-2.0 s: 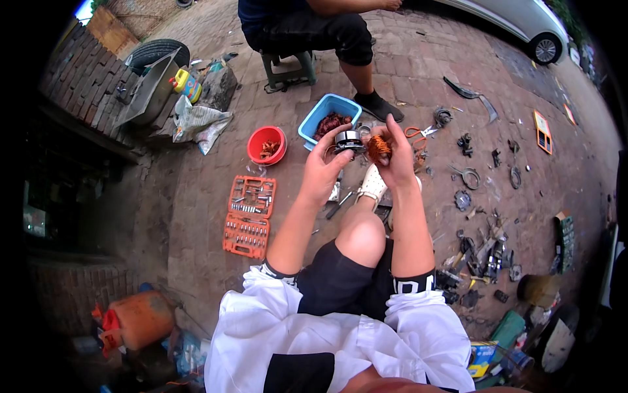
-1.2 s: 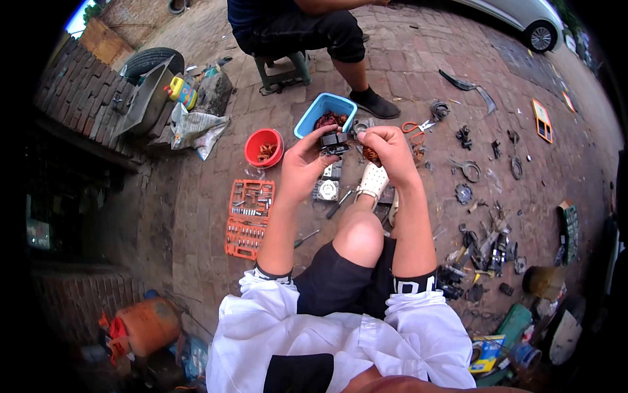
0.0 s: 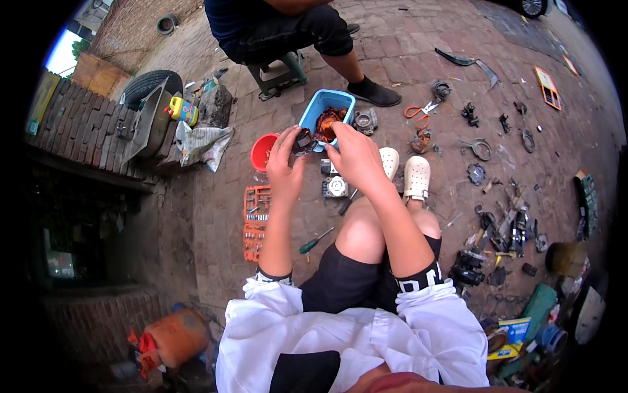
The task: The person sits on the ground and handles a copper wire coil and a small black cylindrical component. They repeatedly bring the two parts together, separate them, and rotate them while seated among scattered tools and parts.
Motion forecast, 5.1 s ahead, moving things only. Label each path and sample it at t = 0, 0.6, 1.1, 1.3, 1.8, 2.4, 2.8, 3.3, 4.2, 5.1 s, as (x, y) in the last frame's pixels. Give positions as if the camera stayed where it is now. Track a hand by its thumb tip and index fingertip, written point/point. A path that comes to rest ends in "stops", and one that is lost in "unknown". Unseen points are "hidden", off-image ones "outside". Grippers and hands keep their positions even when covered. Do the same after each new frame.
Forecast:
copper wire coil: (330, 125) (349, 117) (345, 135) (347, 141) (345, 98) (330, 120) (326, 137) (350, 118) (335, 119) hidden
black cylindrical motor stator: (303, 141) (320, 147) (307, 146) (290, 134) (317, 141) (307, 145) (296, 139) (314, 147) (323, 137) hidden
left hand: (303, 154)/(299, 130) (317, 161)/(319, 135) (309, 159)/(304, 132) (296, 145)/(285, 122) (314, 155)/(314, 128) (307, 159)/(303, 128) (301, 148)/(295, 125) (313, 160)/(313, 131) (325, 151)/(323, 125) (325, 159)/(325, 130)
right hand: (330, 145)/(336, 130) (343, 119)/(348, 125) (340, 138)/(349, 139) (332, 144)/(338, 151) (355, 111)/(345, 96) (331, 133)/(335, 123) (322, 146)/(326, 139) (355, 107)/(347, 117) (333, 126)/(328, 123) (319, 144)/(320, 145)

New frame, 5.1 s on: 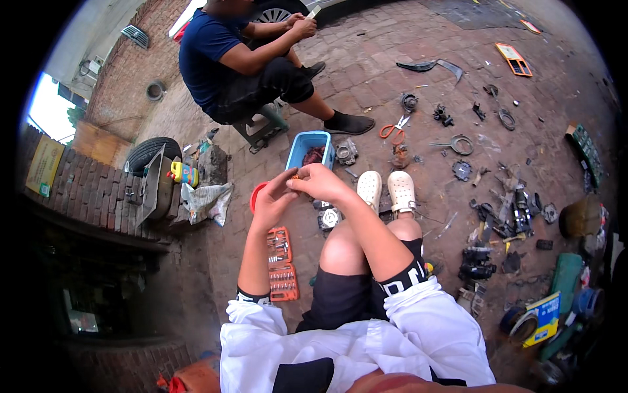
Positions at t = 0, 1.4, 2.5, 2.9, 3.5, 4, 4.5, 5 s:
copper wire coil: hidden (288, 168) (270, 179) (285, 185) (250, 200) (264, 200) (269, 205) (271, 189)
black cylindrical motor stator: hidden (294, 183) (292, 195) (291, 200) (273, 198) hidden hidden hidden
left hand: (296, 195)/(292, 170) (285, 179)/(289, 161) (275, 187)/(279, 171) (286, 198)/(288, 174) (251, 207)/(251, 189) (265, 208)/(259, 186) (270, 215)/(264, 192) (266, 191)/(263, 181)
right hand: (288, 183)/(292, 184) (294, 168)/(291, 168) (284, 183)/(277, 184) (293, 187)/(289, 188) (314, 137)/(315, 136) (265, 218)/(261, 181) (274, 220)/(267, 189) (268, 198)/(278, 185)

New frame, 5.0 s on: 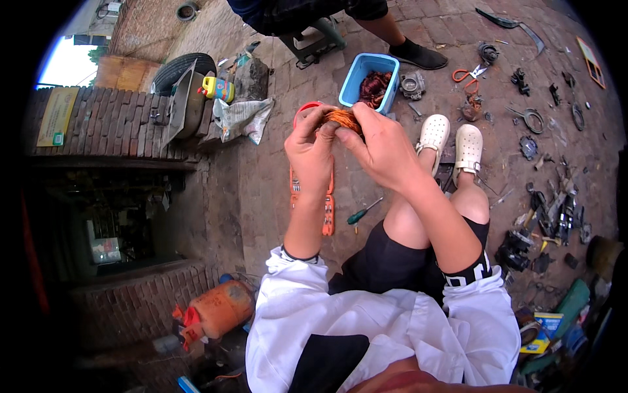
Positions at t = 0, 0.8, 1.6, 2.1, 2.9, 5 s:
copper wire coil: (342, 120) (354, 119) (364, 112) (382, 98) (359, 89) (374, 47)
black cylindrical motor stator: hidden (367, 165) (379, 175) (386, 169) (381, 144) (397, 83)
left hand: (334, 121)/(331, 108) (357, 130)/(361, 102) (362, 123)/(357, 93) (381, 105)/(383, 90) (355, 102)/(353, 81) (359, 48)/(367, 37)
right hand: (340, 133)/(353, 117) (371, 111)/(358, 138) (377, 97)/(387, 138) (392, 93)/(398, 126) (370, 94)/(367, 109) (387, 88)/(407, 59)

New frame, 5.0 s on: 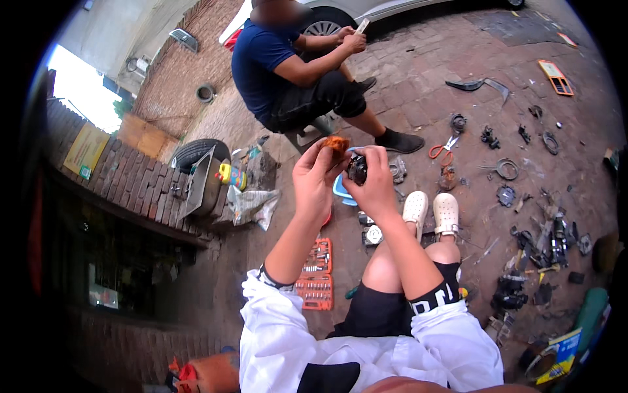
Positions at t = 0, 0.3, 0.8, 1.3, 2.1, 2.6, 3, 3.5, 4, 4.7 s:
copper wire coil: (336, 146) (317, 161) (321, 159) (331, 177) (342, 205) (281, 175) (281, 166) (325, 186) (278, 164) (289, 164)
black cylindrical motor stator: (357, 169) (352, 169) (354, 175) (356, 175) (352, 183) (344, 199) (333, 196) (355, 177) (330, 205) (333, 187)
left hand: (325, 149)/(332, 140) (305, 167)/(313, 151) (306, 164)/(316, 148) (320, 178)/(331, 165) (334, 208)/(342, 195) (270, 186)/(278, 177) (272, 175)/(282, 168) (310, 191)/(322, 178) (265, 172)/(276, 161) (273, 172)/(286, 160)
right hand: (351, 174)/(362, 150) (338, 180)/(347, 163) (362, 155)/(348, 161) (369, 153)/(351, 164) (362, 160)/(350, 172) (334, 183)/(338, 190) (321, 202)/(331, 189) (367, 155)/(354, 165) (333, 193)/(324, 190) (329, 195)/(324, 179)

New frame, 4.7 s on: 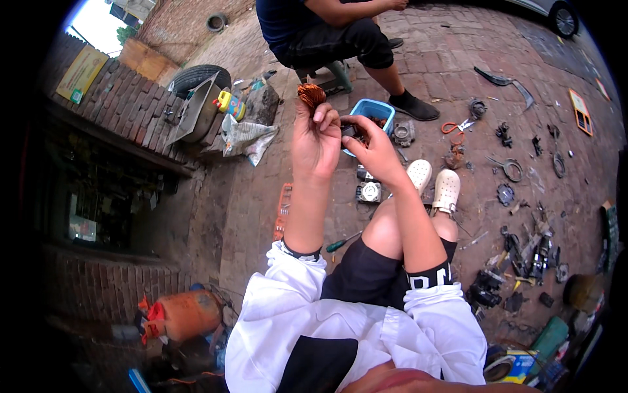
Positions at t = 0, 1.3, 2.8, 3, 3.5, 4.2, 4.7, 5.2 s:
copper wire coil: (311, 95) (285, 120) (285, 141) (284, 139) (279, 140) (287, 148) (290, 141) (332, 188)
black cylindrical motor stator: (351, 133) (357, 128) (375, 121) (371, 133) (365, 130) (364, 132) (363, 133) (367, 128)
left hand: (291, 101)/(309, 91) (266, 119)/(282, 116) (277, 138)/(291, 134) (270, 137)/(280, 130) (254, 139)/(285, 125) (291, 155)/(288, 140) (287, 149)/(288, 133) (312, 193)/(323, 182)
right hand: (345, 141)/(342, 122) (366, 127)/(352, 112) (383, 119)/(372, 105) (379, 128)/(358, 115) (359, 133)/(360, 113) (372, 128)/(360, 118) (355, 135)/(355, 118) (359, 130)/(361, 113)

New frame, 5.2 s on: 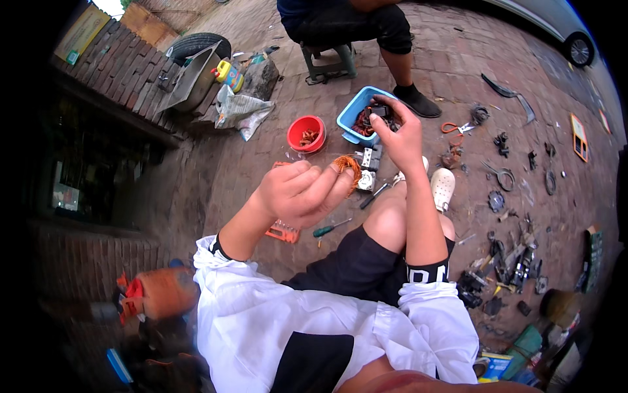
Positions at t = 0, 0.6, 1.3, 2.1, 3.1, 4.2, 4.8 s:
copper wire coil: (345, 172) (417, 216) (452, 241) (306, 130) (385, 35) (445, 84) (418, 83)
black cylindrical motor stator: (383, 115) (380, 108) (381, 108) (384, 115) (404, 101) hidden hidden
left hand: (323, 175)/(338, 164) (412, 232)/(415, 198) (448, 262)/(462, 226) (305, 139)/(305, 123) (365, 34)/(380, 36) (435, 82)/(442, 84) (407, 79)/(413, 81)
right hand: (375, 116)/(378, 99) (374, 114)/(378, 93) (382, 117)/(381, 91) (396, 111)/(383, 95) (412, 110)/(406, 87) (438, 204)/(447, 196) (366, 230)/(382, 217)

